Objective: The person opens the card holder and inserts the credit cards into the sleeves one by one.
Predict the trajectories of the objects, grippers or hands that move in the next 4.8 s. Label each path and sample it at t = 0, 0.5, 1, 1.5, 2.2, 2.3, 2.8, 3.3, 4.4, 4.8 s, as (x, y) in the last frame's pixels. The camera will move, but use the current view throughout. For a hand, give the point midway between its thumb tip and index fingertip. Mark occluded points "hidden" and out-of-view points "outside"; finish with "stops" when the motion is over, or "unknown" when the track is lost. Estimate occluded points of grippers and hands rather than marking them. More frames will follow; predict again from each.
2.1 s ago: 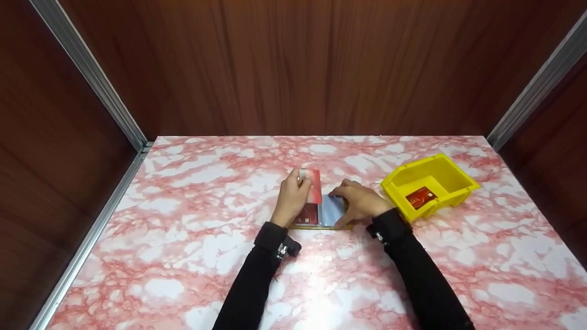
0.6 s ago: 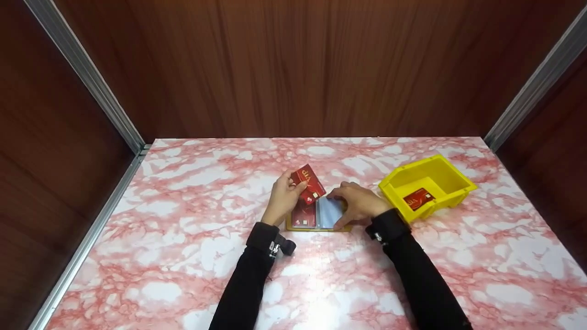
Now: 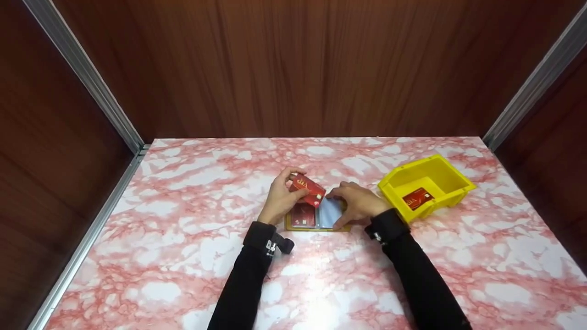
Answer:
red VIP credit card: (307, 191) (304, 188) (301, 198) (307, 207) (312, 211) (313, 212) (319, 211) (325, 213) (329, 215) (330, 214)
left hand: (311, 179) (309, 181) (305, 188) (311, 193) (321, 197) (322, 196) (322, 200) (325, 201) (329, 208) (329, 210)

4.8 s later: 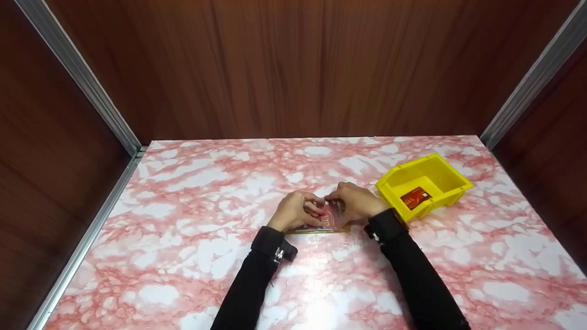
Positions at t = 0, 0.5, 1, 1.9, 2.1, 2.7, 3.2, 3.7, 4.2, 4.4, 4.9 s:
red VIP credit card: (328, 214) (328, 213) (328, 214) (328, 214) (328, 214) (329, 213) (321, 214) (326, 210) (305, 211) stops
left hand: (327, 211) (321, 211) (321, 214) (316, 214) (311, 214) (310, 212) (311, 212) (311, 212) (308, 205) (308, 206) (308, 214)
right hand: (333, 212) (332, 212) (333, 212) (333, 211) (333, 211) (335, 210) (327, 201) (327, 184) (318, 182) (314, 192) (315, 199)

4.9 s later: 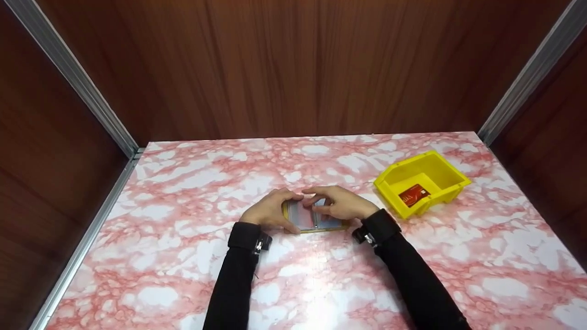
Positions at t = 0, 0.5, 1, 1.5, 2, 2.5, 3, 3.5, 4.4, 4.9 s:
red VIP credit card: (414, 194) (414, 194) (414, 194) (414, 194) (408, 195) (410, 191) (428, 159) (430, 154) (422, 155) (353, 173)
right hand: (313, 198) (340, 173) (374, 155) (414, 169) (411, 193) (407, 189) (432, 146) (440, 136) (435, 137) (365, 154)

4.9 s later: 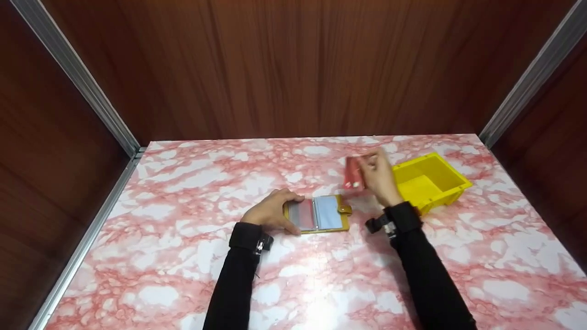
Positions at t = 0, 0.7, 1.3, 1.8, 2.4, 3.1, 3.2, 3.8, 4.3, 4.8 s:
red VIP credit card: (355, 174) (323, 207) (322, 207) (319, 212) (318, 215) (309, 213) (309, 213) (305, 214) stops
right hand: (367, 155) (329, 189) (327, 191) (325, 197) (322, 200) (314, 200) (314, 197) (314, 192) (308, 197) (304, 203)

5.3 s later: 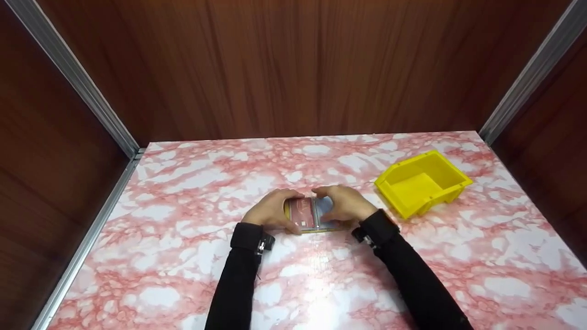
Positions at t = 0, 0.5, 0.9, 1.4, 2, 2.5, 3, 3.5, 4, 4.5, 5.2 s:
yellow card holder with clear sleeves: (316, 214) (317, 214) (317, 213) (316, 214) (315, 213) (316, 214) (328, 213) (333, 212) stops
left hand: (307, 211) (308, 212) (307, 212) (304, 209) (301, 207) (302, 206) (331, 202) (340, 218) stops
right hand: (320, 202) (343, 206) (349, 208) (353, 207) (352, 208) (342, 207) (348, 202) (353, 205) (346, 206) (341, 205) (339, 207)

